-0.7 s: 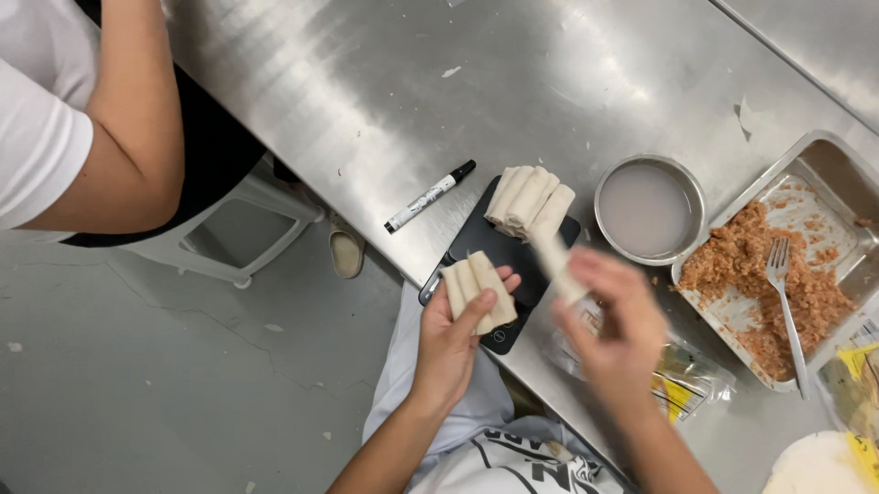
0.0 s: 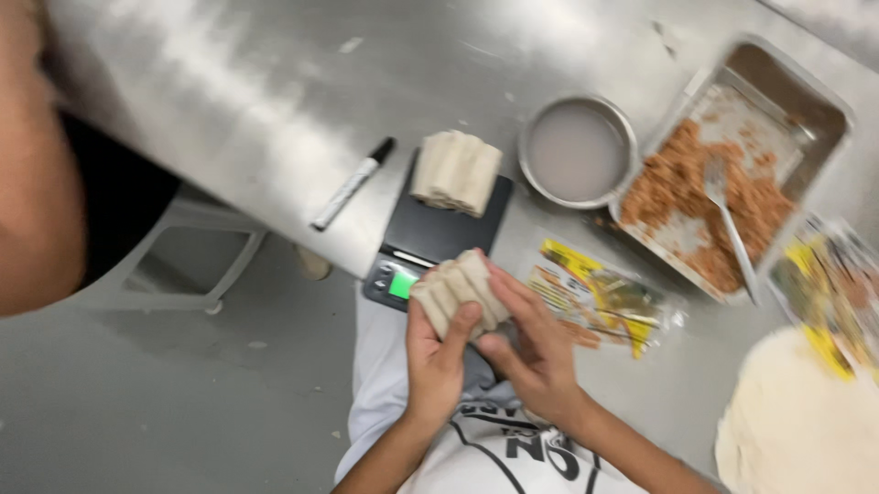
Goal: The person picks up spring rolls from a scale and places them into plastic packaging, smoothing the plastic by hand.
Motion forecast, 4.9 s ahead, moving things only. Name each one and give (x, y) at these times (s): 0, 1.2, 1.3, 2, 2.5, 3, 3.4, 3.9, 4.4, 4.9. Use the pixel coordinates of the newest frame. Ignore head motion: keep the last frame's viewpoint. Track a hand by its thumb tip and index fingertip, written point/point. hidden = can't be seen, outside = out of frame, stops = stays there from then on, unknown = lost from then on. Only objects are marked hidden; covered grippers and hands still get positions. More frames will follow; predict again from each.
bunch of spring rolls: (460, 295) (627, 298) (627, 323) (579, 313) (557, 322) (535, 312) (531, 322) (534, 327) (540, 342) (548, 335)
clear plastic bag with yellow label: (599, 302) (597, 273) (568, 276) (573, 286) (573, 313) (553, 319) (556, 328) (576, 344) (577, 347) (578, 338)
left hand: (475, 307)/(453, 267) (638, 331)/(655, 281) (640, 341)/(658, 292) (638, 371)/(647, 360) (645, 388)/(648, 383) (652, 383)/(647, 366) (663, 421)/(652, 404) (507, 329)/(506, 305) (545, 285)/(546, 282) (538, 311)/(522, 266)
right hand: (482, 340)/(493, 282) (616, 353)/(616, 318) (612, 350)/(616, 328) (606, 367)/(610, 333) (606, 358)/(597, 320) (578, 328)/(570, 303) (555, 315)/(532, 280) (567, 362)/(553, 333) (552, 356)/(548, 331) (569, 348)/(576, 339)

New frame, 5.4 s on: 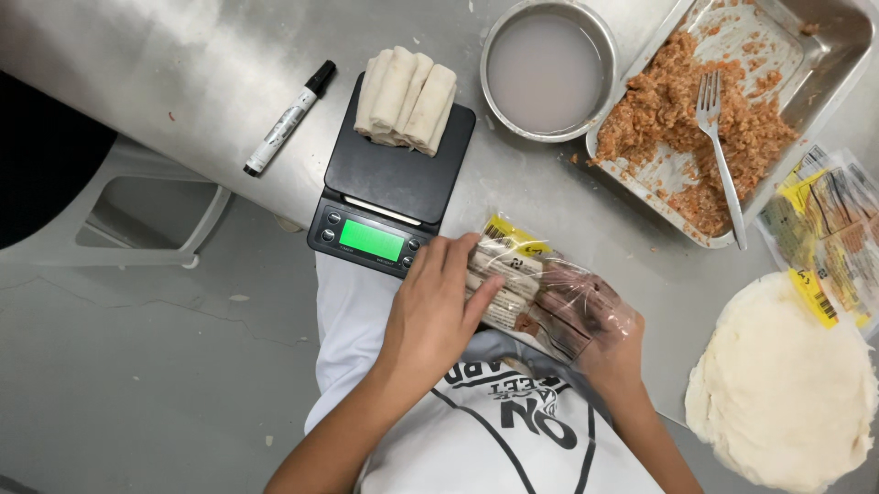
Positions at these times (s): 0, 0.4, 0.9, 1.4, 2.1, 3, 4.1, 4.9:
clear plastic bag with yellow label: (541, 291) (538, 288) (529, 270) (521, 284) (521, 284) (521, 284) (521, 284) (529, 280)
pale spring roll: hidden hidden hidden hidden (373, 201) (367, 212) (506, 312) (645, 339)
pale spring roll: hidden hidden hidden hidden (437, 105) (419, 105) (516, 281) (653, 334)
left hand: (498, 280)/(475, 238) (494, 273)/(471, 236) (560, 323)/(544, 257) (456, 227)/(477, 208) (369, 196)/(380, 165) (361, 205)/(363, 178) (498, 342)/(522, 236) (600, 328)/(603, 318)
right hand: (535, 304)/(543, 283) (536, 318)/(548, 288) (536, 292)/(542, 267) (680, 296)/(667, 274) (442, 145)/(435, 137) (411, 124)/(419, 104) (519, 329)/(509, 284) (659, 374)/(658, 333)

